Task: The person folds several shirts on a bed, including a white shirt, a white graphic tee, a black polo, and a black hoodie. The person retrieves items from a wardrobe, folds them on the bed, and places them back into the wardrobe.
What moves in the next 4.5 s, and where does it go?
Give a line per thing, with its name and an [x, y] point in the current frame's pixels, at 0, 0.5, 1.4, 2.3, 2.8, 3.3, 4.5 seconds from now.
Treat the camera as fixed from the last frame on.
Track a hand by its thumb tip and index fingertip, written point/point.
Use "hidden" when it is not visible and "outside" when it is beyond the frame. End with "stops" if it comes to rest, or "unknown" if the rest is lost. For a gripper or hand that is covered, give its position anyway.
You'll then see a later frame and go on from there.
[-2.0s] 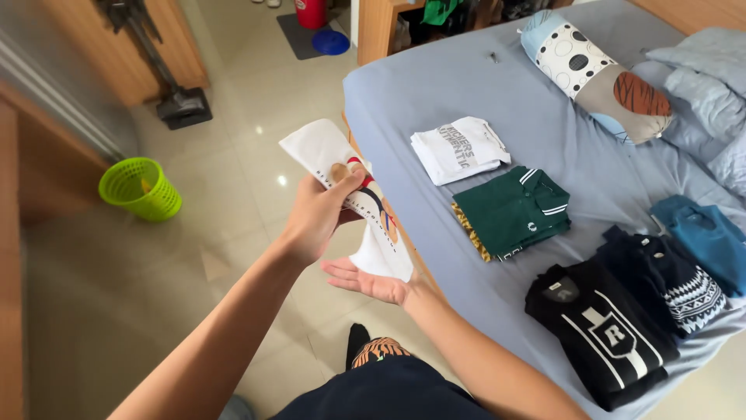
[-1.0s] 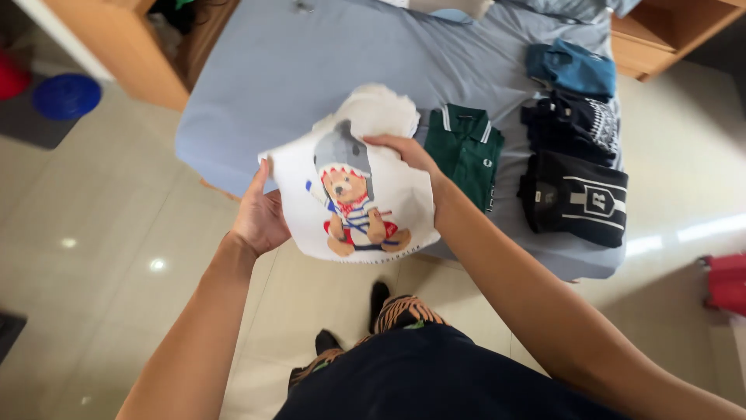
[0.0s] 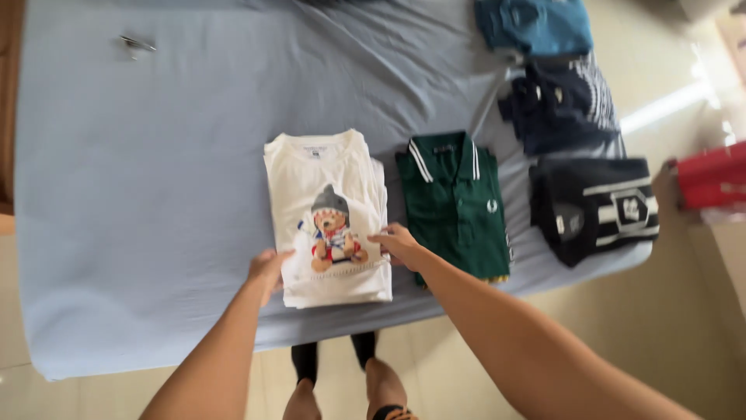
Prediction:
white bear graphic T-shirt: [326, 210] [324, 209] [319, 214] [335, 239] [335, 239] hidden hidden
left hand: [294, 252]/[286, 256] [287, 279]/[286, 273] [286, 240]/[281, 223] [276, 276]/[271, 270] [529, 238]/[525, 230] outside outside
right hand: [371, 239]/[382, 232] [385, 247]/[390, 247] [374, 246]/[380, 225] [407, 279]/[428, 253] outside outside outside

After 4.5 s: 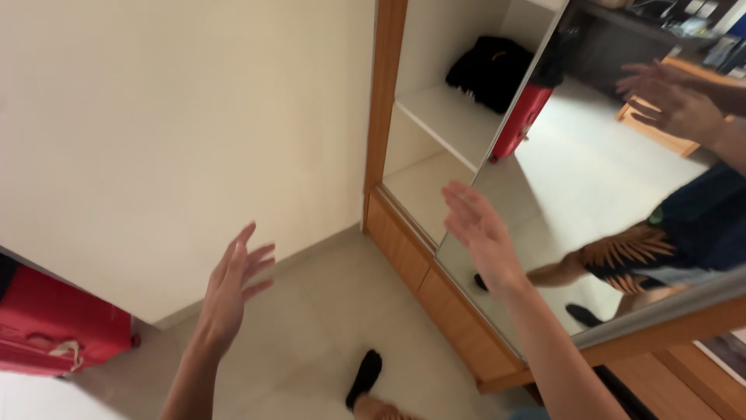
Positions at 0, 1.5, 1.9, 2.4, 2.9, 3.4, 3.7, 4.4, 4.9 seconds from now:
black polo with yellow logo: [492, 70] [478, 47] [490, 56] [492, 55] [479, 49] [478, 62] [472, 69] [414, 127] [454, 342]
left hand: [238, 244]/[253, 224] [461, 41]/[455, 39] [471, 58]/[464, 60] [474, 59]/[466, 65] [469, 36]/[464, 38] [447, 69]/[456, 59] [457, 68]/[463, 67] [432, 84]/[442, 95] [526, 265]/[510, 314]
right hand: [452, 219]/[452, 184] [476, 43]/[492, 44] [482, 53]/[499, 54] [493, 57]/[508, 55] [475, 59]/[481, 63] [490, 70]/[494, 77] [475, 69]/[479, 76] [450, 146]/[436, 138] outside/[464, 418]

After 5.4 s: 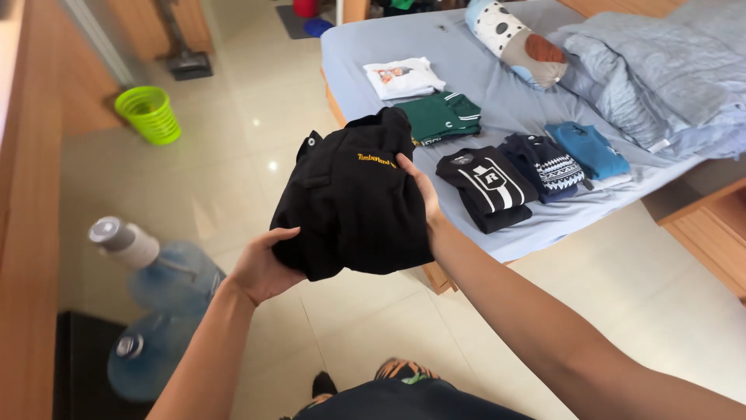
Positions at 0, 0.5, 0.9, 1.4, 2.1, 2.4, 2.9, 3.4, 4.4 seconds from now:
black polo with yellow logo: [352, 198] [339, 81] [322, 16] outside outside outside [376, 10] [372, 38] outside
left hand: [299, 221]/[317, 223] [279, 63]/[297, 87] [285, 3]/[281, 1] outside outside outside [355, 7]/[355, 15] [344, 29]/[343, 34] outside
right hand: [392, 163]/[370, 173] [371, 59]/[353, 64] [354, 9]/[338, 13] outside outside outside [389, 9]/[387, 21] [357, 57]/[360, 66] outside

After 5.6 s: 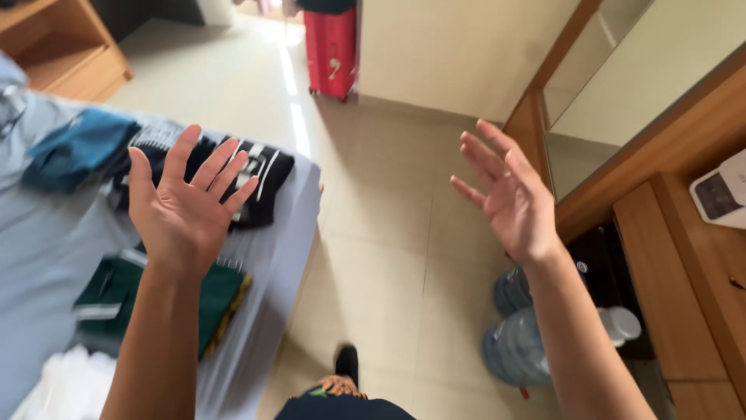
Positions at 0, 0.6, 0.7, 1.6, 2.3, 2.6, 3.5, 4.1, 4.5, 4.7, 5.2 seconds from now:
black zip-collar shirt with white script: hidden hidden hidden [703, 34] [703, 34] [703, 34] [698, 40] [684, 30] outside outside outside
left hand: [132, 156]/[201, 126] outside outside outside outside outside outside outside outside outside outside
right hand: [513, 158]/[477, 124] [570, 22]/[559, 20] [578, 3]/[565, 5] outside outside outside [726, 22]/[742, 25] [700, 8]/[720, 20] outside outside outside

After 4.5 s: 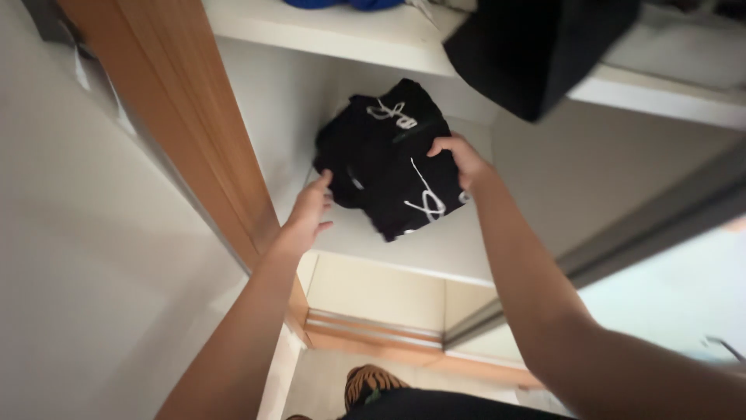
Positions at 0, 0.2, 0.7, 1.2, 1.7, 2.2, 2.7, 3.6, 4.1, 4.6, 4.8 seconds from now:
black zip-collar shirt with white script: [390, 160] [385, 182] [455, 381] outside outside hidden hidden outside outside hidden hidden
left hand: [325, 166]/[322, 181] [314, 171]/[340, 182] [504, 324]/[514, 326] outside unknown
right hand: [428, 155]/[421, 143] [450, 195]/[433, 186] [552, 405]/[520, 391] outside unknown

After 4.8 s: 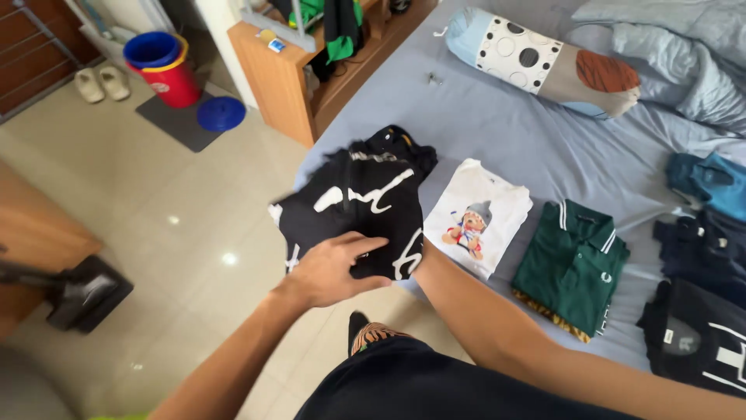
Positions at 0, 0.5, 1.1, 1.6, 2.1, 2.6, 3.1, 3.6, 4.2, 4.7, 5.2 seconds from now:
black zip-collar shirt with white script: [352, 216] [344, 129] [345, 154] [394, 121] [388, 165] [389, 170] stops
left hand: [385, 279]/[385, 239] [280, 69]/[292, 93] [326, 112]/[330, 102] [368, 95]/[359, 75] [338, 168]/[336, 170] [349, 156]/[340, 163] [361, 139]/[356, 129] [377, 147]/[379, 137] [381, 147]/[383, 133] [355, 158]/[356, 145] [324, 167]/[331, 148]
right hand: [385, 170]/[366, 187] [411, 97]/[396, 114] [387, 143]/[388, 152] [422, 129]/[423, 136] [390, 194]/[394, 200] [411, 173]/[418, 187] [428, 161]/[433, 172] [425, 161]/[439, 162] [394, 152]/[407, 143] [399, 178]/[415, 171] [389, 195]/[416, 188]

